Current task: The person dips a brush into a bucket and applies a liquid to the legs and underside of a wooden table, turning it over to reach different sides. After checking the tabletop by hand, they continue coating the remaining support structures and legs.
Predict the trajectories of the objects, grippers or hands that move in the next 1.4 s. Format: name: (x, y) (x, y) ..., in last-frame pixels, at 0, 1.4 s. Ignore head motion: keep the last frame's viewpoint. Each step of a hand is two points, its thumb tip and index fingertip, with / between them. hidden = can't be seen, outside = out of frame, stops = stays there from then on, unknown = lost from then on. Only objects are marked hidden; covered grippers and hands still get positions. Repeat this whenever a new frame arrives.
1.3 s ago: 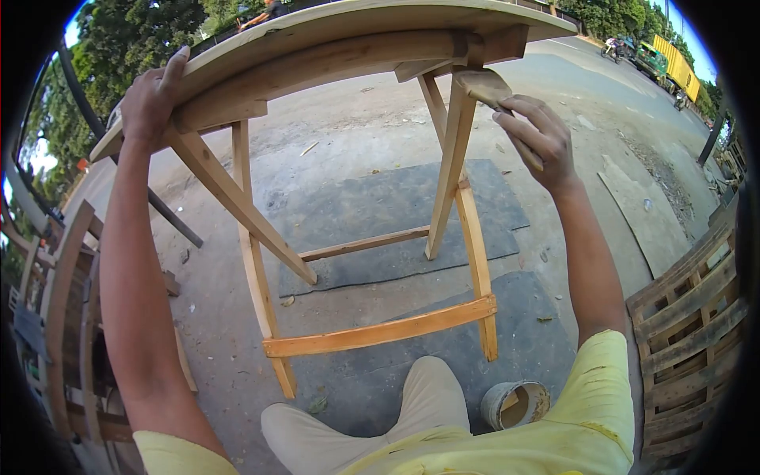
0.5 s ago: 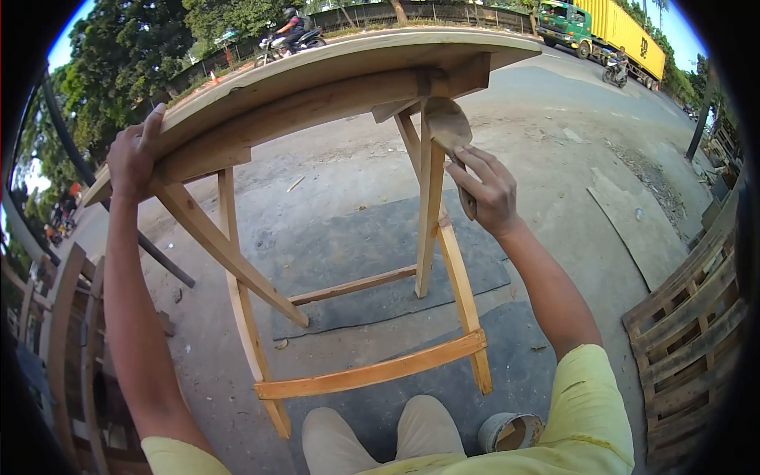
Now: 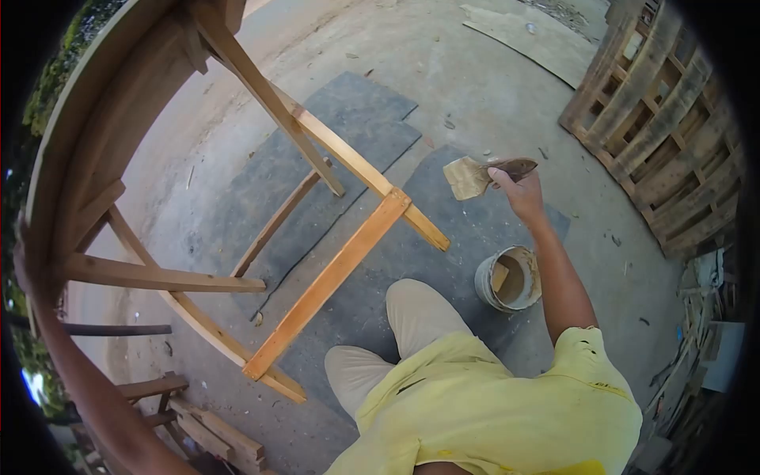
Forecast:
wide paintbrush: (487, 176) (519, 216)
wooden folding table: (184, 178) (125, 207)
left hand: (31, 221)/(25, 227) (16, 235)/(29, 247)
right hand: (490, 176)/(486, 171) (533, 214)/(528, 217)

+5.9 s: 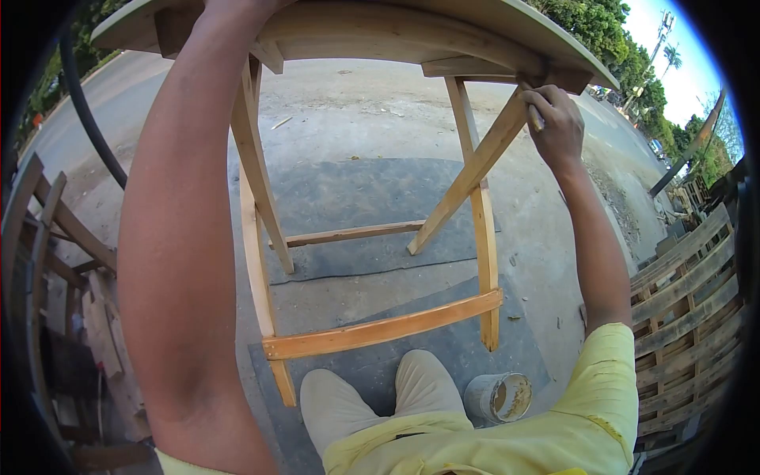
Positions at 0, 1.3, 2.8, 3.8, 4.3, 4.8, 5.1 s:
wide paintbrush: (531, 104) (514, 389) (439, 240) (428, 269) (450, 226) (449, 217) (445, 203)
wooden folding table: (374, 101) (393, 145) (334, 132) (326, 121) (322, 110) (320, 99) (318, 97)
right hand: (533, 113)/(526, 105) (513, 389)/(516, 386) (444, 248)/(444, 245) (430, 266)/(432, 264) (453, 231)/(455, 229) (454, 225)/(456, 219) (451, 213)/(451, 207)

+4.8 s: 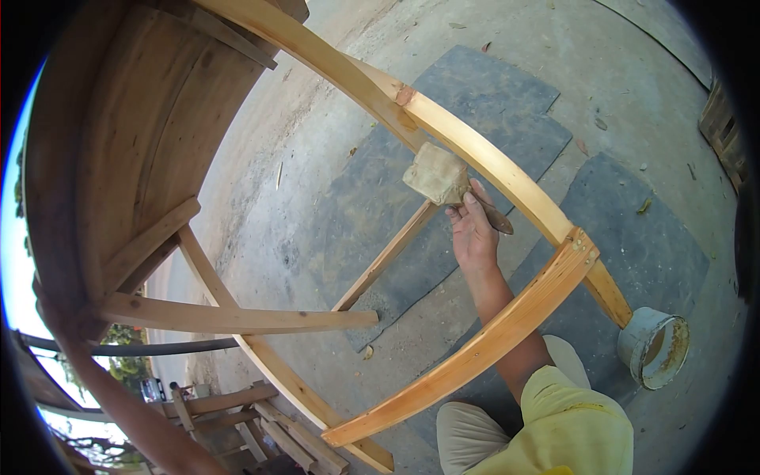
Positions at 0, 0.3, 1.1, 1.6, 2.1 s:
wide paintbrush: (456, 189) (436, 171) (366, 153) (409, 181) (452, 196)
right hand: (470, 196)/(471, 179) (453, 181)/(451, 165) (340, 178)/(326, 162) (392, 204)/(384, 183) (444, 203)/(443, 191)

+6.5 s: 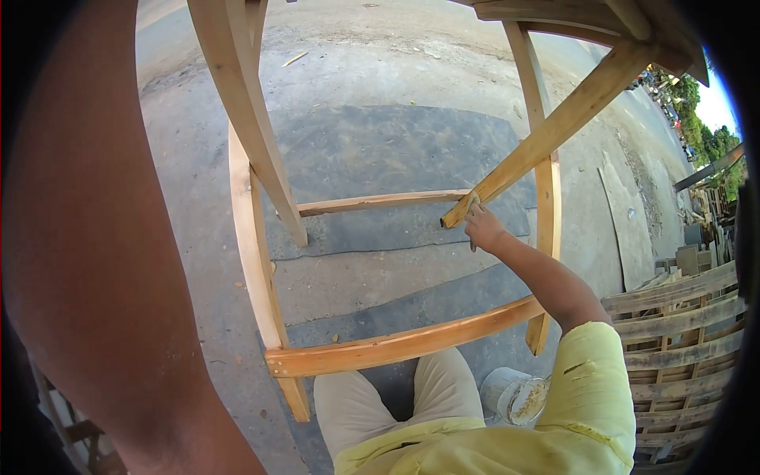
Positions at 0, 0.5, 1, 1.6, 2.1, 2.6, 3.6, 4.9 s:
wide paintbrush: hidden hidden (641, 96) (585, 404) (534, 392) (537, 402) (320, 102) (323, 191)
wooden folding table: hidden hidden (530, 4) (536, 138) (494, 121) (469, 99) (597, 73) (600, 82)

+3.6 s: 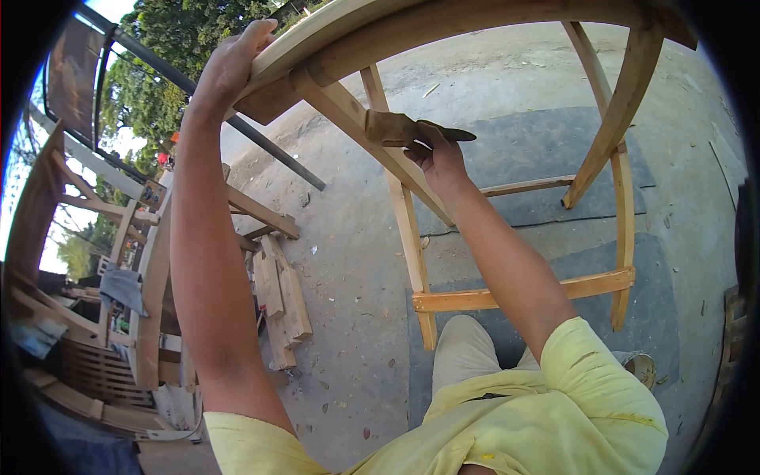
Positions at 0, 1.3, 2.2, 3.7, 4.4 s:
wide paintbrush: (413, 132) (438, 175) (447, 176) (457, 205) (464, 219)
wooden folding table: (481, 83) (488, 84) (478, 79) (466, 110) (468, 120)
left hand: (268, 20)/(275, 45) (264, 28)/(272, 53) (266, 7)/(274, 29) outside outside
right hand: (428, 125)/(423, 123) (444, 168)/(440, 168) (443, 171)/(447, 173) (453, 208)/(455, 200) (463, 221)/(464, 215)

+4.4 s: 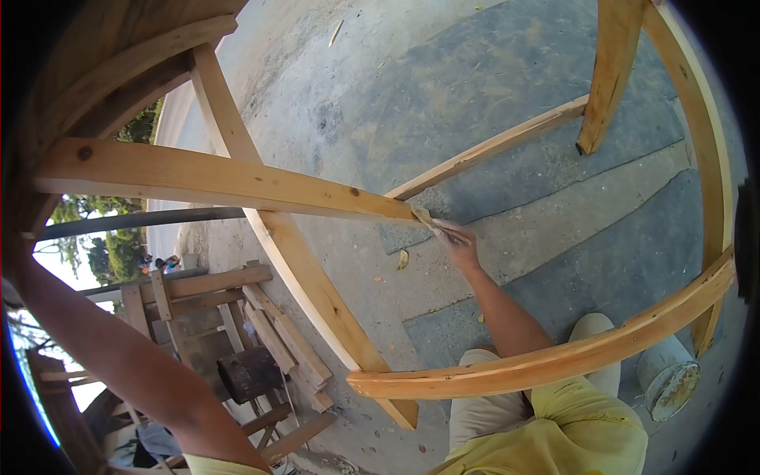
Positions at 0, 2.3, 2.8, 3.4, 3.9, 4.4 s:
wide paintbrush: (437, 227) hidden hidden (374, 253) (348, 286) (238, 297)
wooden folding table: (380, 71) hidden hidden (50, 339) (62, 384) (58, 398)

